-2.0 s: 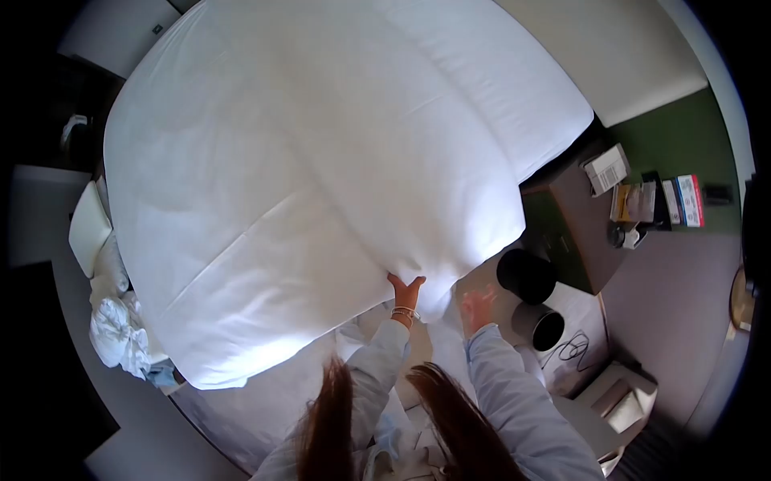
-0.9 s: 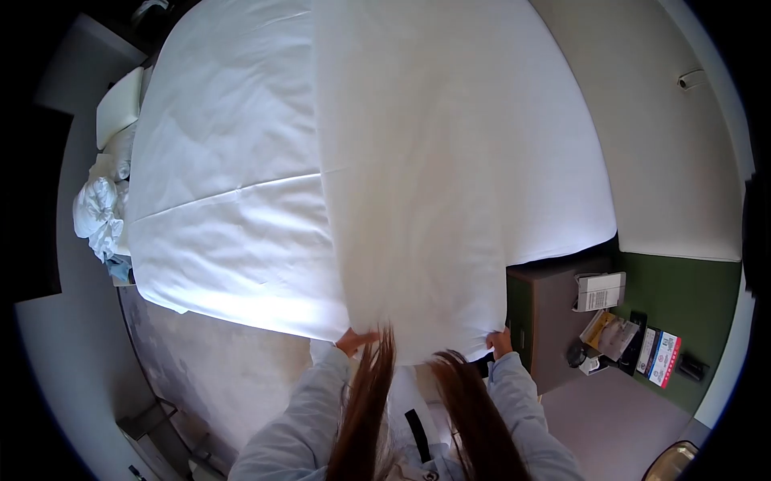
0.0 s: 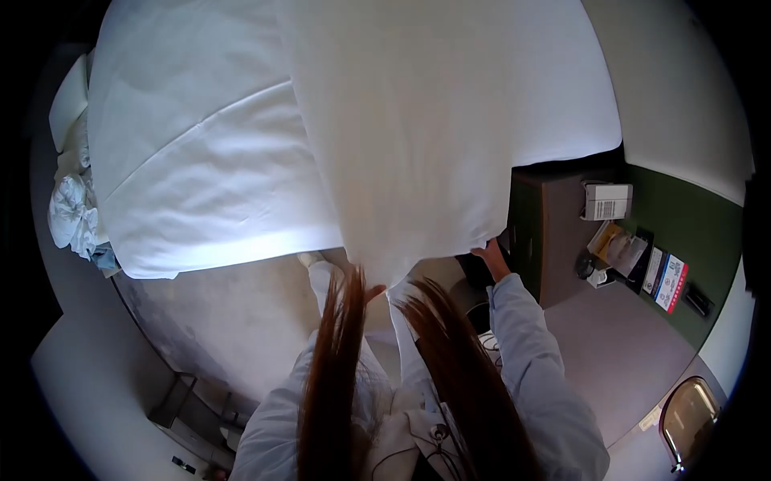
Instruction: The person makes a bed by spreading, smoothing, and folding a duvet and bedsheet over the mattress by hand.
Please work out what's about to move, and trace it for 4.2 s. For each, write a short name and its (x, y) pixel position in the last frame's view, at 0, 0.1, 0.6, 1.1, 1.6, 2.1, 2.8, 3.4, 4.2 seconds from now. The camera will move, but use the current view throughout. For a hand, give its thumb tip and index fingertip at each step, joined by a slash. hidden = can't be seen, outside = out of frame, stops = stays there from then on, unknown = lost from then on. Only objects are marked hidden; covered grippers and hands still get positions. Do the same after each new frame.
white duvet: (319, 120) (318, 123) (317, 123) (302, 126) (277, 81) (237, 137) (303, 47) (303, 47) (110, 177)
left hand: (377, 290)/(366, 273) (370, 290)/(358, 277) (366, 233)/(342, 219) (337, 257)/(331, 256) (307, 237)/(301, 228) (254, 259)/(257, 254) (204, 332)/(203, 327) (181, 325)/(183, 320) (182, 289)/(184, 285)
right hand: (478, 245)/(480, 234) (482, 250)/(486, 239) (476, 224)/(485, 209) (494, 220)/(499, 211) (455, 255)/(453, 252) (330, 250)/(330, 237) (159, 296)/(158, 293) (161, 282)/(161, 270) (120, 263)/(118, 265)

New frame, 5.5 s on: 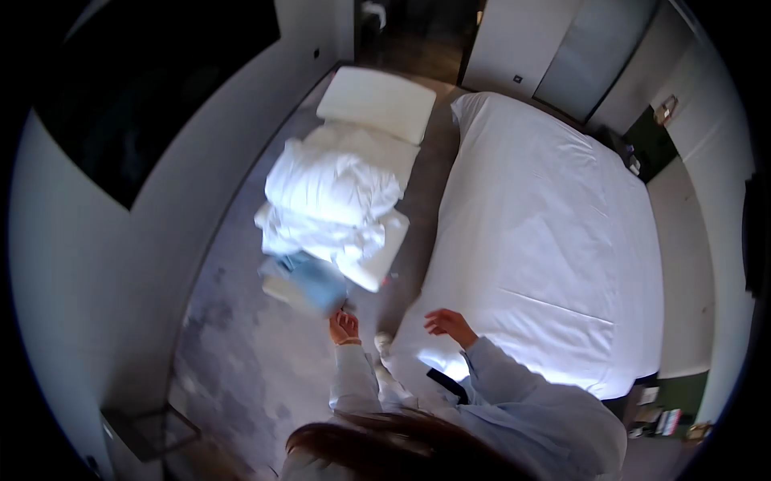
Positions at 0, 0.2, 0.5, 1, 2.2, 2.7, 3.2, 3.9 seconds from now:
white duvet: (530, 240) (530, 240) (530, 240) (530, 240) (530, 240) (530, 240) (530, 240) (495, 128)
left hand: (336, 312)/(339, 312) (358, 278)/(361, 278) (369, 213)/(370, 216) (370, 119)/(379, 118) (455, 32)/(457, 33) (502, 50)/(501, 47) (496, 88)/(505, 98) (476, 103)/(489, 111)
right hand: (436, 319)/(430, 316) (478, 292)/(471, 286) (516, 228)/(513, 223) (500, 159)/(497, 157) (506, 54)/(506, 54) (500, 93)/(501, 95) (456, 90)/(455, 93) (462, 126)/(463, 127)

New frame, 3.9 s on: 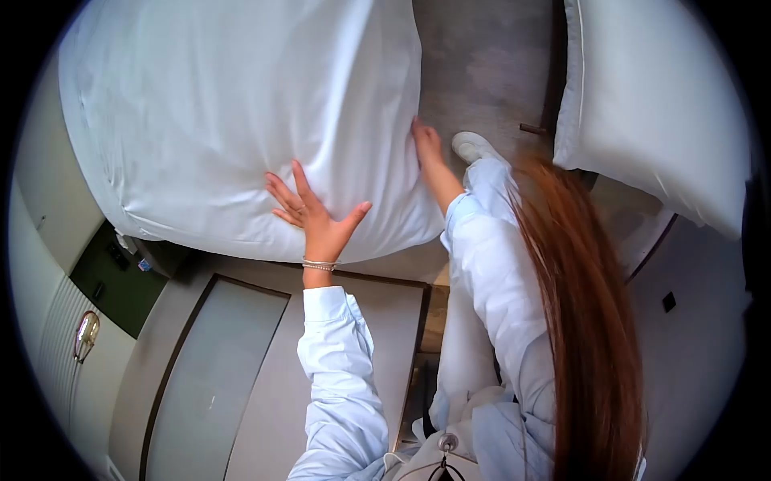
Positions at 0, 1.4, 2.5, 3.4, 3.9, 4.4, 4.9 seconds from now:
white duvet: (271, 108) outside (205, 182) (81, 271) (82, 256) (87, 219) (79, 196)
left hand: (371, 206)/(295, 166) (419, 196)/(421, 162) (330, 308)/(331, 296) (209, 333)/(209, 326) (186, 317)/(184, 313) (141, 293)/(141, 290) (126, 247)/(124, 242)
right hand: (418, 118)/(412, 129) (493, 194)/(500, 195) (404, 255)/(408, 241) (187, 331)/(190, 327) (153, 299)/(153, 297) (153, 272)/(150, 265) (151, 245)/(151, 238)

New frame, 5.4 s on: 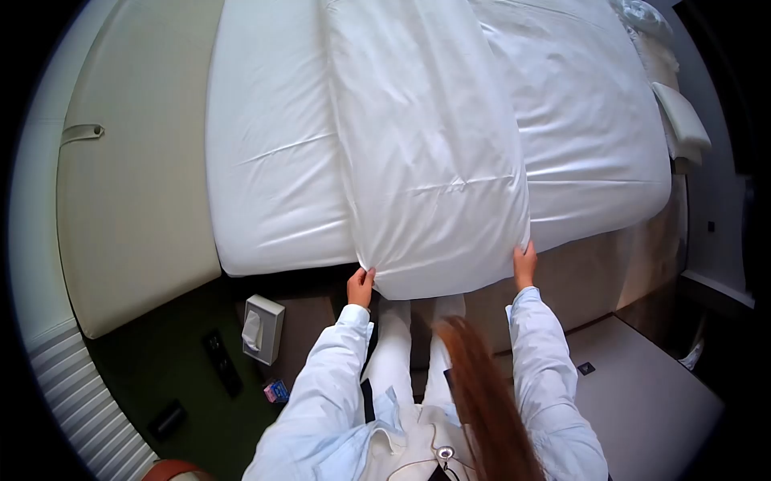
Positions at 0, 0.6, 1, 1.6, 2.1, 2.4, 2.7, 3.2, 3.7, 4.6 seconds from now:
white duvet: (488, 120) (481, 129) (472, 151) (475, 155) (472, 163) (483, 141) (491, 133) (517, 125) (505, 123) (494, 122)
left hand: (372, 270)/(370, 277) (356, 276)/(351, 277) (370, 298)/(368, 288) (368, 301)/(355, 289) (369, 287)/(364, 271) (368, 275)/(352, 264) (399, 240)/(398, 229) (485, 175)/(469, 167) (484, 158)/(475, 167) (466, 148)/(464, 163)
right hand: (518, 249)/(524, 241) (500, 266)/(508, 257) (513, 276)/(507, 271) (503, 280)/(508, 266) (493, 266)/(507, 252) (521, 243)/(532, 230) (508, 192)/(519, 183) (500, 218)/(494, 209) (485, 134)/(480, 141) (488, 137)/(487, 144)

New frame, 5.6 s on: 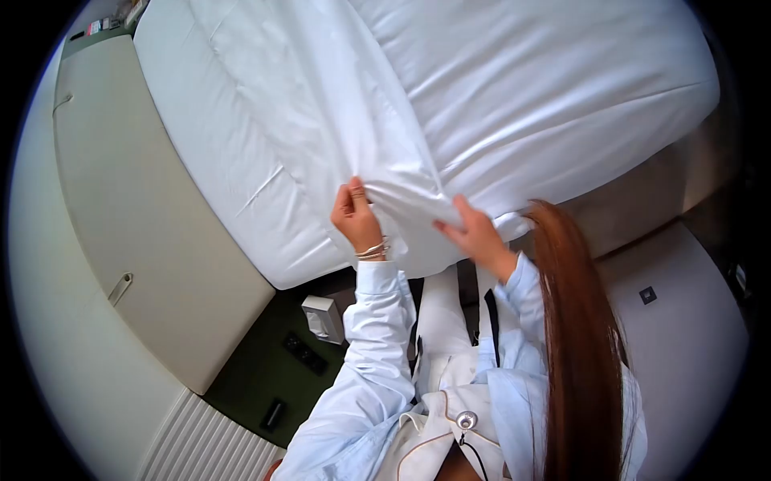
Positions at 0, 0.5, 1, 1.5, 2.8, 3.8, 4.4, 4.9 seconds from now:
white duvet: (440, 90) (383, 139) (271, 177) (300, 127) (296, 96) (308, 56) (357, 64) (330, 59)
left hand: (353, 180)/(364, 198) (320, 251)/(333, 237) (294, 326)/(277, 292) (284, 324)/(270, 298) (279, 319)/(264, 296) (221, 189)/(230, 190) (276, 164)/(287, 159) (274, 176)/(285, 169)
right hand: (439, 224)/(449, 212) (324, 361)/(323, 349) (294, 396)/(298, 388) (254, 246)/(282, 243) (259, 165)/(276, 174) (269, 152)/(279, 172) (300, 157)/(303, 153) (266, 174)/(287, 170)

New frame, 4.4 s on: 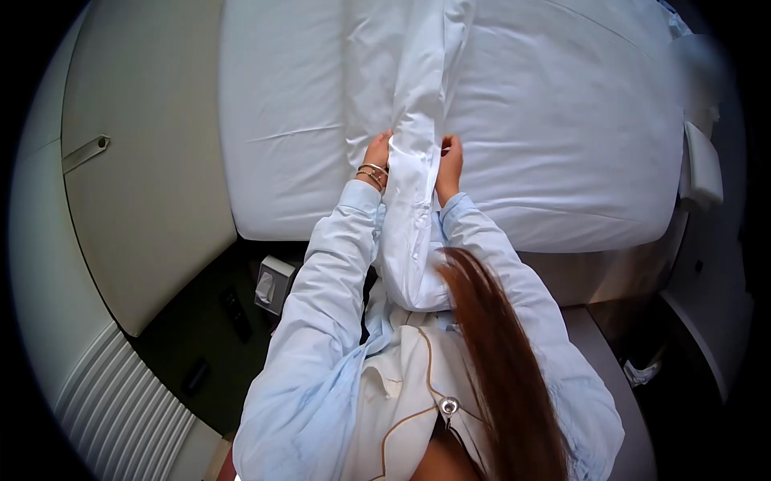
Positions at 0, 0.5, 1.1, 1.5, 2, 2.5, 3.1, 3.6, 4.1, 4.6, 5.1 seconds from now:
white duvet: (500, 114) (508, 108) (499, 99) (493, 97) (507, 98) (523, 98) (514, 70) (514, 59) (530, 72) (534, 75) (508, 83)
left hand: (390, 130)/(400, 132) (410, 144)/(411, 143) (430, 136)/(418, 112) (429, 123)/(427, 138) (407, 121)/(401, 138) (386, 115)/(379, 135) (373, 79)/(371, 93) (371, 133)/(373, 136) (382, 125)/(407, 139) (361, 120)/(402, 125) (391, 129)/(421, 136)
right hand: (436, 144)/(438, 143) (444, 148)/(441, 152) (452, 145)/(438, 147) (445, 144)/(431, 146) (463, 147)/(451, 149) (477, 155)/(467, 155) (467, 155)/(457, 153) (374, 154)/(378, 161) (441, 80)/(430, 89) (486, 64)/(477, 69) (427, 80)/(426, 75)

